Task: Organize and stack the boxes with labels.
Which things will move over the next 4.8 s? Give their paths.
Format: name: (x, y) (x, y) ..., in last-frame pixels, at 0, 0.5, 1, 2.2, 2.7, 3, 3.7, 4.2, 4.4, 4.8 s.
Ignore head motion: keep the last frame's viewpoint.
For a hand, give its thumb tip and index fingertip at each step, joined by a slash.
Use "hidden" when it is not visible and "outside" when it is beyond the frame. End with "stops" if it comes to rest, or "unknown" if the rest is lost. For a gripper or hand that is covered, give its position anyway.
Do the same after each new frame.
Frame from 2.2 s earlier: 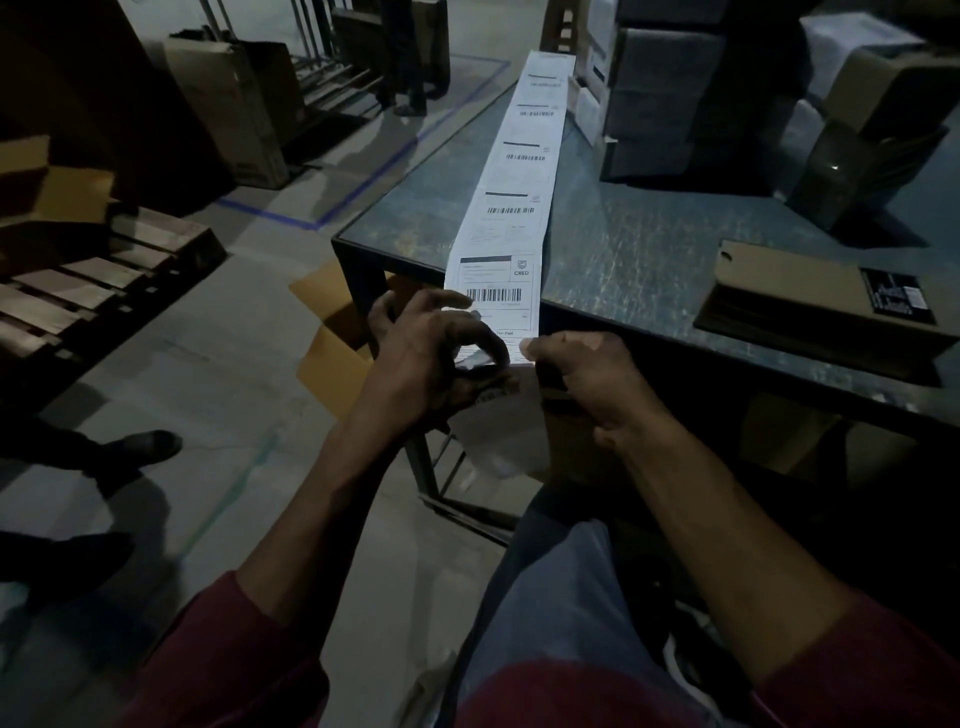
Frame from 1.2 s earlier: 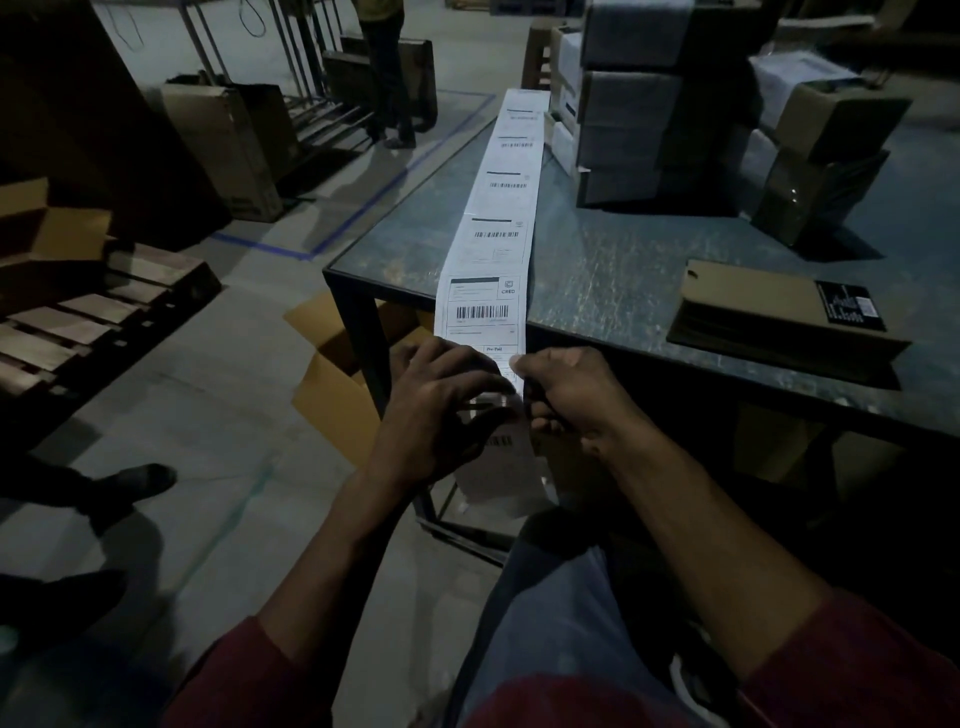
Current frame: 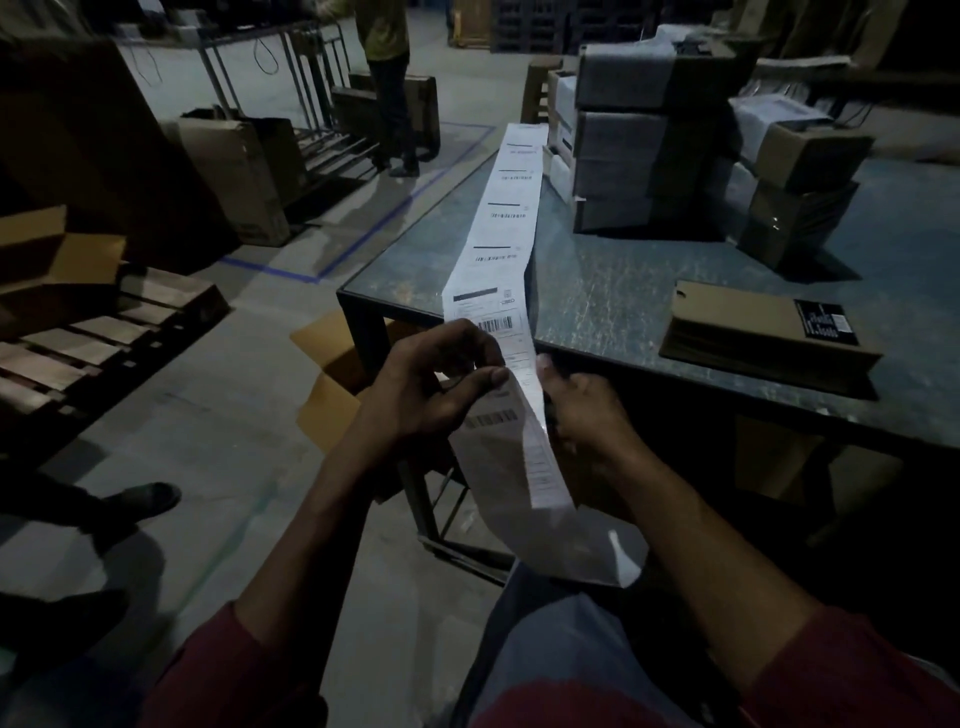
white barcode shipping label: (507, 443) (520, 456) (511, 387) (659, 373) (757, 294) (753, 309) (752, 307) (747, 311) stops
white barcode shipping label: (489, 321) (502, 344) (516, 310) (532, 326) stops
left hand: (501, 370)/(490, 370) (496, 390)/(493, 387) (496, 321)/(490, 317) (710, 275)/(701, 273) (717, 223)/(700, 223) (721, 265)/(696, 247) (718, 276)/(695, 260) (722, 265)/(701, 248) (721, 267)/(696, 245) (712, 265)/(696, 255)
right hand: (537, 350)/(542, 395) (519, 443)/(539, 425) (531, 429)/(551, 416) (711, 342)/(714, 326) (811, 276)/(813, 271) (798, 297)/(814, 282) (787, 304)/(833, 264) (779, 309)/(840, 265) (782, 310)/(833, 273) (793, 301)/(828, 288)

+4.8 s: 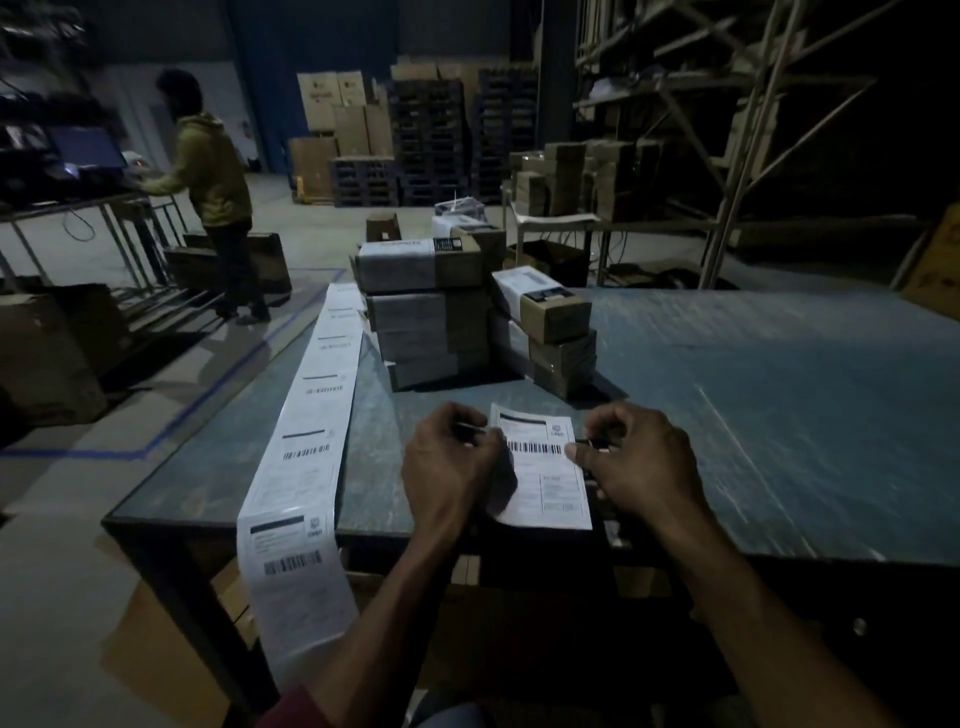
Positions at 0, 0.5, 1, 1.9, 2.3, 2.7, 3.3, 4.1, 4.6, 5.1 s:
white barcode shipping label: (537, 467) (536, 469) (539, 458) (553, 446) (560, 440) (561, 429) (572, 434) (536, 465) (543, 436) (532, 451)
small brown cardboard box with black sticker: hidden (556, 469) (552, 471) (574, 442) (579, 463) (574, 460) (577, 456) (570, 472) (563, 454) (555, 448)
left hand: (497, 425)/(482, 418) (468, 444)/(478, 423) (514, 492)/(503, 412) (539, 496)/(527, 345) (547, 477)/(549, 410) (542, 459)/(554, 417) (541, 485)/(546, 428) (505, 434)/(476, 389) (513, 472)/(496, 410) (538, 470)/(499, 386)
right hand: (568, 446)/(589, 429) (607, 436)/(594, 418) (626, 459)/(586, 433) (592, 480)/(584, 370) (604, 478)/(588, 408) (612, 464)/(590, 421) (626, 492)/(579, 460) (589, 510)/(581, 503) (601, 456)/(623, 354) (568, 495)/(567, 406)

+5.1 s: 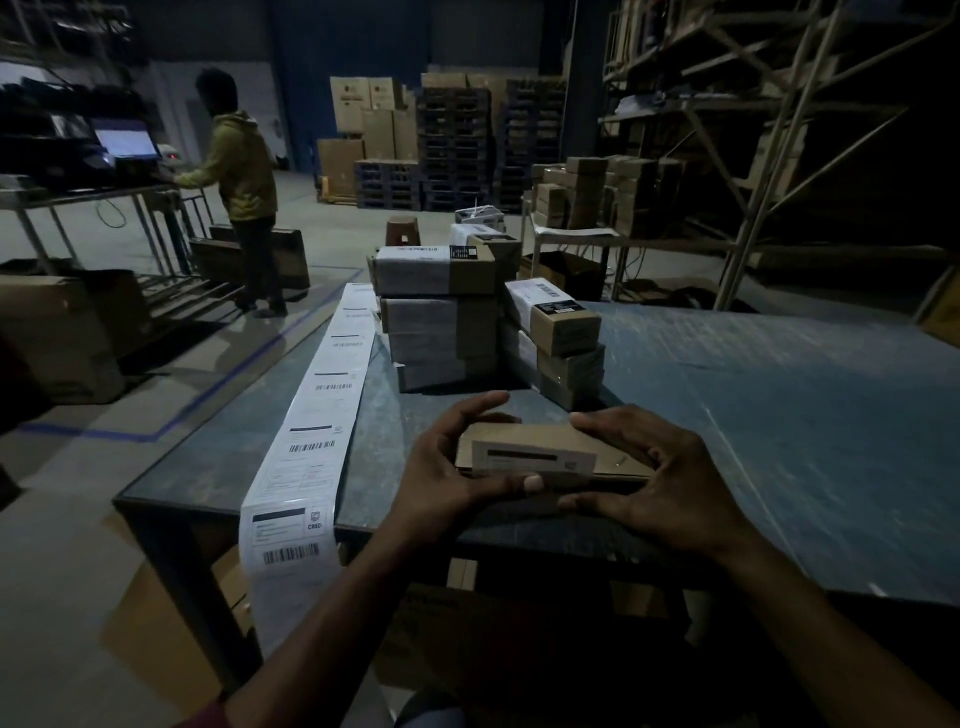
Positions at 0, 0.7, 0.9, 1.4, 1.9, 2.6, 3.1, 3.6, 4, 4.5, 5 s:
white barcode shipping label: (533, 461) (541, 491) (545, 491) (536, 493) (509, 439) (543, 248) (528, 265) stops
small brown cardboard box with black sticker: (555, 459) (567, 488) (563, 490) (557, 492) (534, 437) (558, 266) (543, 282) stops
left hand: (536, 480)/(504, 394) (510, 454)/(516, 420) (535, 471)/(519, 427) (491, 453)/(502, 420) (476, 392)/(493, 384) (477, 399)/(482, 401) (481, 402)/(485, 407) (514, 404)/(522, 414) (853, 463)/(860, 473) outside/(959, 543) outside
right hand: (564, 507)/(569, 419) (568, 465)/(607, 393) (567, 470)/(607, 388) (583, 466)/(599, 394) (585, 490)/(566, 402) (554, 271)/(583, 250) (530, 269)/(567, 260) (607, 317)/(635, 297) outside outside outside

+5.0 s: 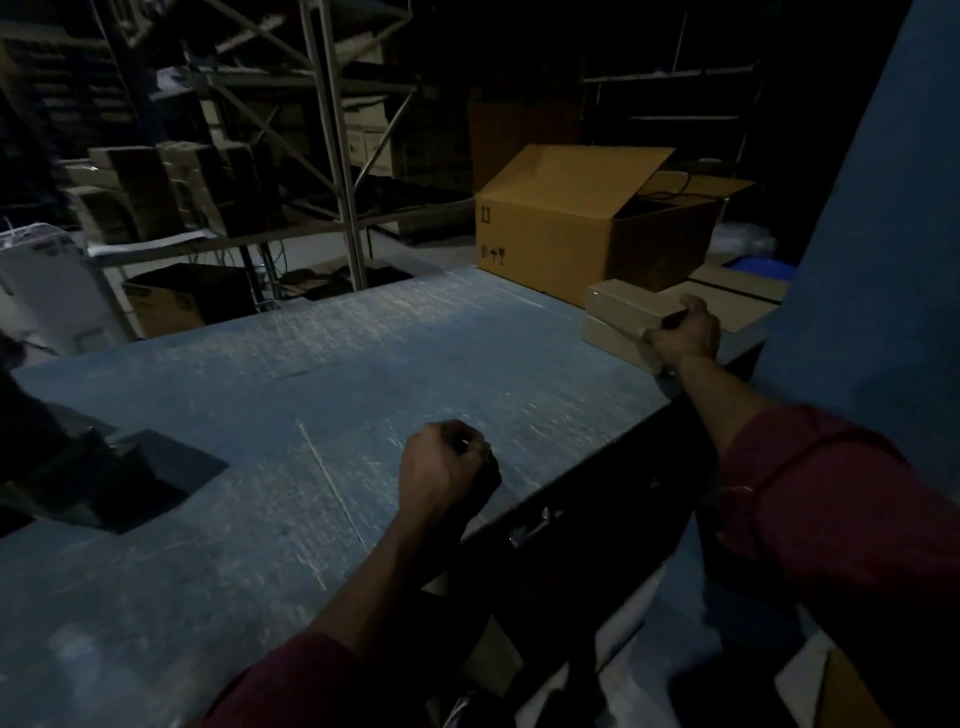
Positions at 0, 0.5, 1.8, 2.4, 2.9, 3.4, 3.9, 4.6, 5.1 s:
small brown cardboard box with black sticker: (636, 309) (480, 354) outside stops
left hand: (481, 444)/(485, 458) (439, 438)/(369, 366) outside outside outside outside outside outside outside
right hand: (640, 330)/(686, 303) (526, 332)/(531, 345) outside outside outside outside outside outside outside

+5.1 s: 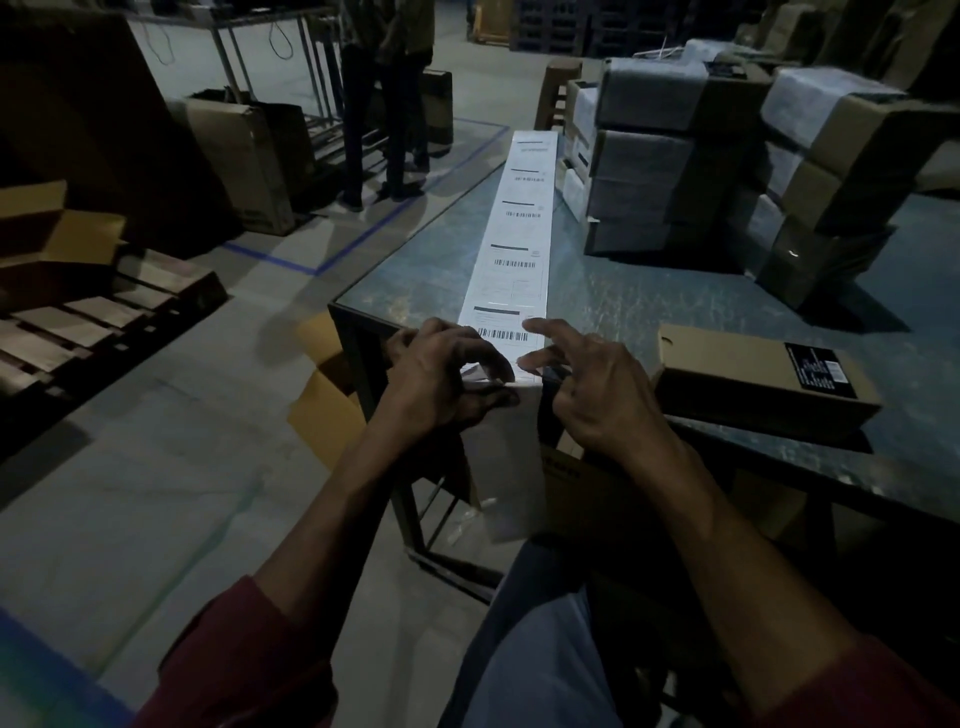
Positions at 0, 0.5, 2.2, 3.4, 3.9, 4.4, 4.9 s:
long strip of white shipping labels: (504, 315) (507, 317) (493, 282) (506, 264) (507, 324) stops
white barcode shipping label: (502, 428) (510, 424) (467, 395) (422, 348) (668, 398) (774, 370) (752, 356)
left hand: (517, 399)/(504, 375) (523, 380)/(513, 343) (471, 316)/(457, 310) (421, 241)/(406, 227) (671, 326)/(679, 303) (708, 254)/(699, 216) (696, 327)/(670, 298)
right hand: (574, 390)/(528, 320) (526, 396)/(520, 379) (542, 374)/(513, 337) (515, 381)/(491, 349) (714, 390)/(721, 344) (811, 360)/(819, 331) (781, 353)/(799, 324)

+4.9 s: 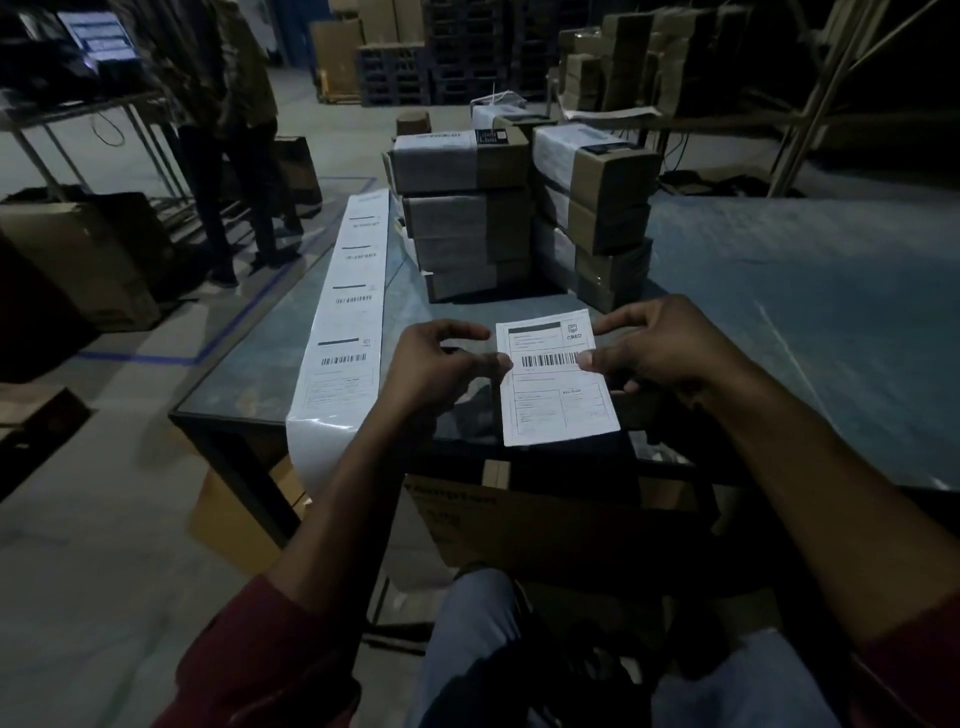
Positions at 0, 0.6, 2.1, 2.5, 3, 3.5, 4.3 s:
white barcode shipping label: (554, 377) (551, 383) (553, 392) (537, 363) (536, 369) (548, 386) hidden
small brown cardboard box with black sticker: hidden hidden (608, 390) (594, 333) (570, 335) (595, 365) (574, 350)
left hand: (508, 361)/(487, 339) (512, 371)/(486, 337) (517, 367)/(501, 385) (533, 337)/(508, 300) (541, 318)/(522, 286) (522, 280)/(539, 273) (479, 244)/(515, 287)
right hand: (580, 366)/(592, 337) (572, 379)/(599, 303) (591, 362)/(613, 354) (589, 339)/(617, 303) (567, 347)/(564, 307) (593, 312)/(591, 320) (605, 400)/(583, 295)

